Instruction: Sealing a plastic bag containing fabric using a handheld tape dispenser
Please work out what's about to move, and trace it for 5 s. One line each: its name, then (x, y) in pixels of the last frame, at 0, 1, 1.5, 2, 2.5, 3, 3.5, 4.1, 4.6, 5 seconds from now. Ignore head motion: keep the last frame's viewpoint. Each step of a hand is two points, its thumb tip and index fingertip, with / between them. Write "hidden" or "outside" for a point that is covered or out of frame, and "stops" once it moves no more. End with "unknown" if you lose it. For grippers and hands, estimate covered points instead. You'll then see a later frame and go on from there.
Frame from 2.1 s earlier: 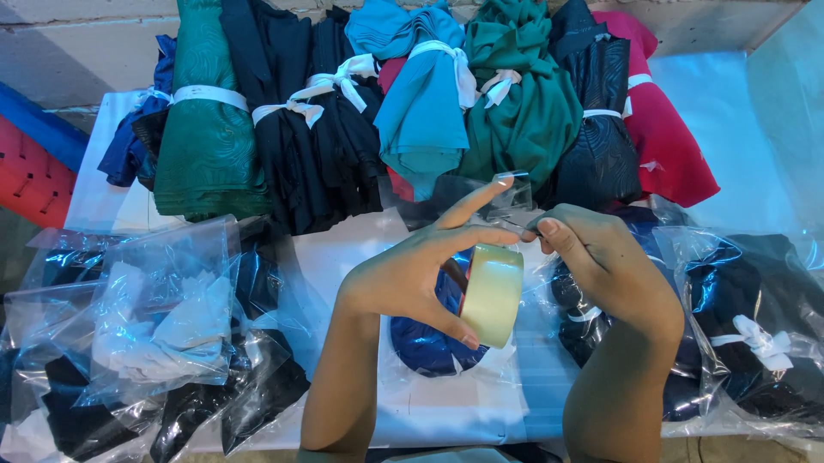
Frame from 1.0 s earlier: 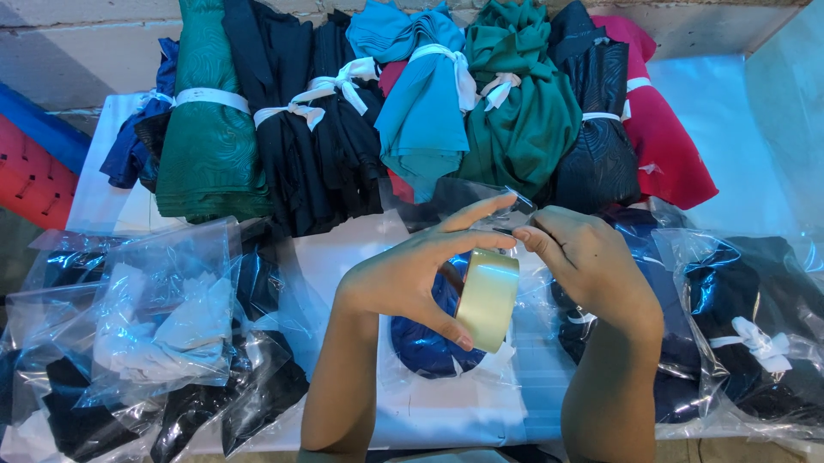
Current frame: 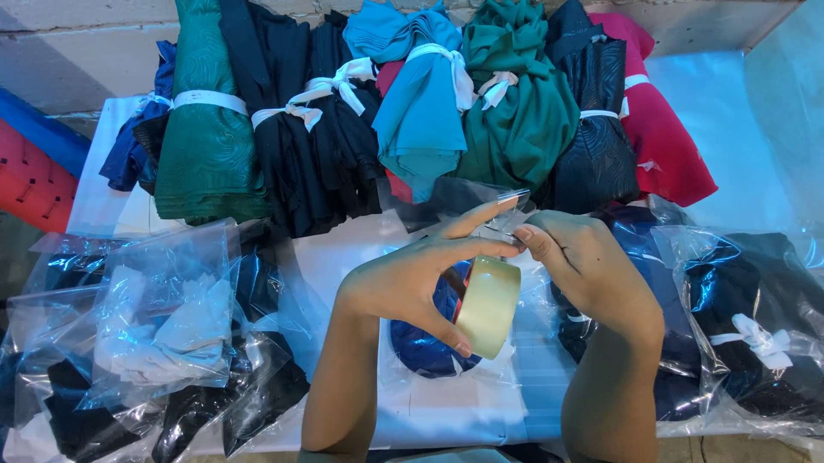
roll of clear packing tape: (485, 306) (478, 304) (464, 282) (440, 262) (438, 259) (456, 231) stops
small dark thread snips: (519, 239) (549, 235) (551, 210) (549, 215) (544, 220) (529, 257) (549, 269) (514, 264) stops
strip of clear tape: (512, 211) (516, 201) (565, 195) (544, 202) (540, 206) (504, 238) (485, 270) (488, 213) (508, 208) (492, 211)
left hand: (474, 349)/(520, 249) (464, 348)/(513, 250) (464, 323)/(494, 239) (458, 248)/(464, 239) (453, 243)/(461, 188) (496, 271)/(505, 183) (453, 273)/(472, 221) (497, 233)/(505, 183) (494, 241)/(498, 192) (483, 213)/(473, 200)
right hand: (523, 232)/(525, 262) (567, 231)/(558, 262) (576, 210)/(557, 174) (563, 214)/(545, 177) (551, 221)/(541, 185) (538, 261)/(501, 221) (537, 276)/(529, 278) (498, 215)/(485, 191) (534, 193)/(532, 184) (557, 208)/(541, 229)

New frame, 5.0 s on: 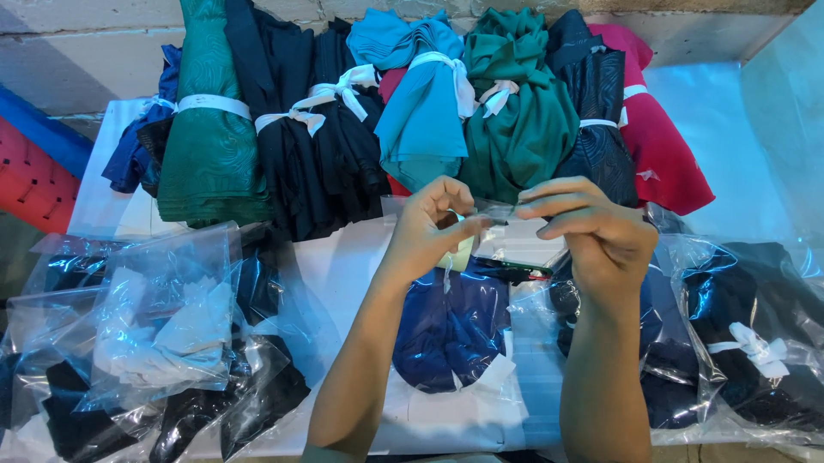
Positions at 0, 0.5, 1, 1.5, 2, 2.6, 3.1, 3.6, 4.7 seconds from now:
strip of clear tape: (491, 219) (485, 198) (514, 215) (520, 210) (483, 212) (500, 226) (495, 232) (497, 229) (487, 203)
left hand: (482, 220)/(472, 207) (483, 223)/(481, 210) (506, 237)/(508, 232) (510, 231)/(513, 236) (482, 203)/(477, 204) (498, 227)/(494, 232) (489, 228)/(483, 233) (461, 207)/(488, 203) (481, 198)/(489, 207)
right hand: (555, 217)/(539, 237) (513, 212)/(493, 195) (546, 189)/(511, 215) (547, 185)/(534, 191) (497, 223)/(478, 217) (507, 231)/(535, 206) (506, 231)/(528, 216) (522, 226)/(542, 216) (494, 203)/(489, 203)

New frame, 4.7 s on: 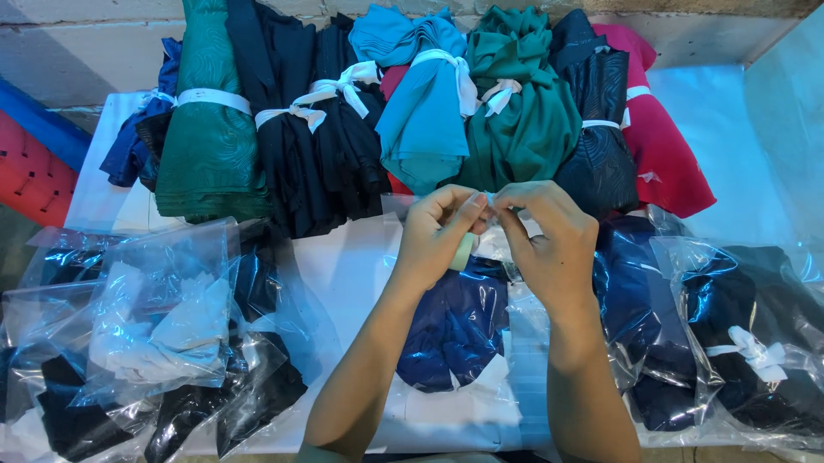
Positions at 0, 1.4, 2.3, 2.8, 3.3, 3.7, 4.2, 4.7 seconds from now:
strip of clear tape: (489, 202) (504, 214) (496, 231) (484, 214) (500, 223) (513, 211) (525, 202) (668, 163)
left hand: (483, 197)/(491, 206) (493, 216)/(499, 208) (489, 210)/(495, 218) (489, 223)/(484, 222) (497, 221)/(492, 202) (495, 227)/(493, 203) (500, 232)/(497, 216) (449, 207)/(438, 200)
right hand: (496, 202)/(491, 202) (512, 210)/(515, 196) (514, 207)/(490, 200) (494, 215)/(500, 198) (508, 214)/(506, 202) (524, 204)/(527, 191) (545, 191)/(559, 176) (727, 169)/(746, 166)

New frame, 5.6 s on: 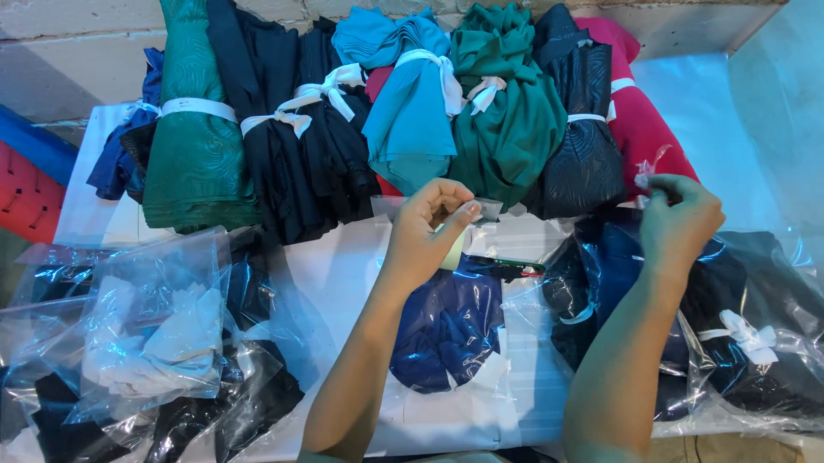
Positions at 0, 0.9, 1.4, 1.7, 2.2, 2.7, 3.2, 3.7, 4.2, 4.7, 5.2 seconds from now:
strip of clear tape: (648, 174) (644, 171) (646, 171) (649, 170) (654, 170) (663, 158) (650, 175) (649, 171) (656, 168) stops
small scrap of clear tape: (487, 210) (485, 210) (486, 210) (486, 210) (486, 209) (488, 209) (489, 213) (490, 213) (489, 214) (503, 218) (613, 161)
left hand: (475, 207)/(475, 201) (474, 208)/(474, 201) (476, 209)/(475, 203) (476, 209)/(475, 202) (477, 210)/(476, 204) (477, 211)/(478, 198) (483, 216)/(484, 207) (486, 219)/(486, 208) (478, 215)/(483, 203) (477, 217)/(492, 181) (474, 213)/(478, 186)
right hand: (658, 186)/(650, 177) (689, 178)/(683, 185) (682, 188)/(693, 162) (677, 186)/(697, 157) (685, 183)/(725, 159) (670, 182)/(706, 149) (658, 174)/(672, 175) (637, 190)/(647, 168) (685, 171)/(709, 169) (522, 208)/(514, 196) (626, 161)/(618, 157)

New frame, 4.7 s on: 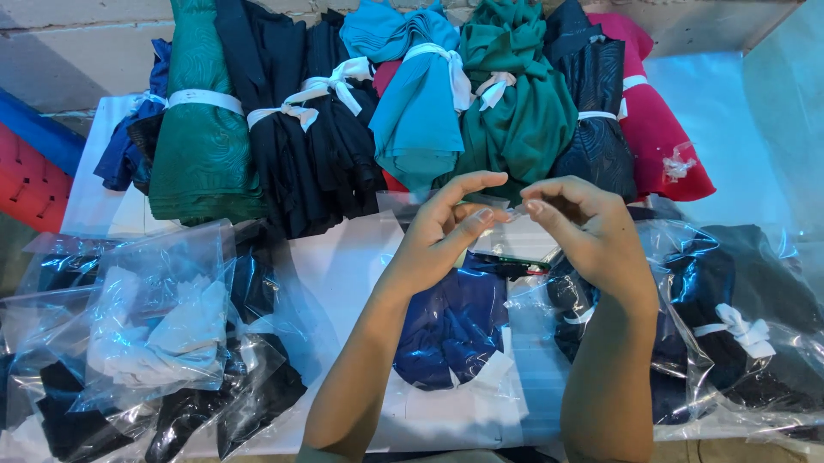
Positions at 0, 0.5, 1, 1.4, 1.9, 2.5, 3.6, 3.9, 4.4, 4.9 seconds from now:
roll of clear packing tape: (455, 238) (455, 238) (455, 238) (451, 232) (477, 227) (476, 235) (472, 238) (470, 232) (471, 243) (472, 243)
small scrap of clear tape: (511, 213) (624, 158) (661, 167) (671, 171) hidden hidden hidden hidden hidden hidden
left hand: (485, 212)/(501, 175) (482, 208)/(486, 181) (488, 209)/(495, 193) (461, 211)/(436, 192) (467, 254)/(478, 199) (451, 271)/(464, 213) (479, 270)/(492, 191) (484, 271)/(496, 189) (493, 284)/(511, 199) (485, 275)/(496, 191)
right hand: (531, 203)/(522, 192) (638, 159)/(630, 155) (663, 172)/(672, 167) (686, 181)/(679, 168) (575, 206)/(563, 184) (526, 223)/(516, 182) (501, 220)/(498, 204) (484, 229)/(487, 207) (494, 222)/(495, 211) (481, 232)/(484, 202)

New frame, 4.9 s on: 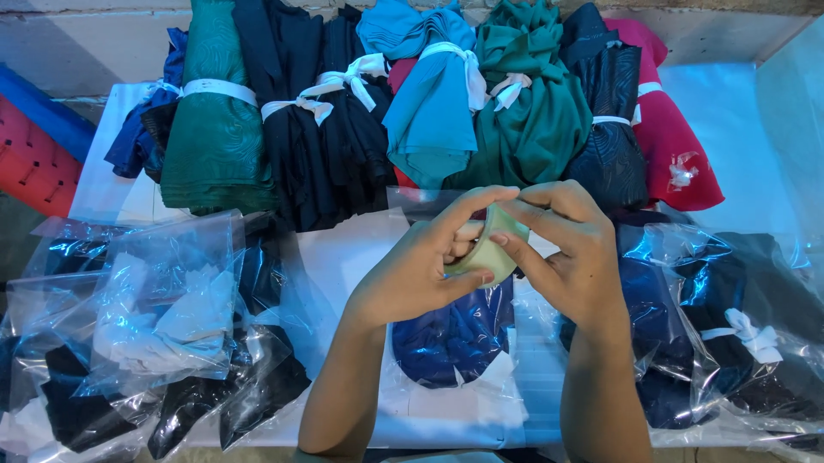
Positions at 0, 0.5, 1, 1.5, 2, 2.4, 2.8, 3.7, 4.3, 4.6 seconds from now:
roll of clear packing tape: (487, 244) (489, 246) (490, 242) (483, 237) (474, 229) (474, 231) (474, 234) (477, 228) (478, 220) (475, 218)
left hand: (498, 276)/(513, 193) (502, 278)/(513, 193) (497, 275)/(508, 187) (487, 266)/(498, 181) (482, 262)/(496, 176) (483, 263)/(503, 179) (481, 265)/(499, 181) (486, 263)/(509, 183) (490, 264)/(515, 194) (485, 256)/(511, 189)
right hand: (495, 233)/(499, 204) (493, 236)/(501, 201) (493, 231)/(499, 199) (500, 232)/(496, 194) (509, 225)/(499, 202) (513, 234)/(501, 212) (510, 230)/(500, 212) (512, 226)/(504, 210) (508, 226)/(509, 206) (505, 219)/(505, 203)

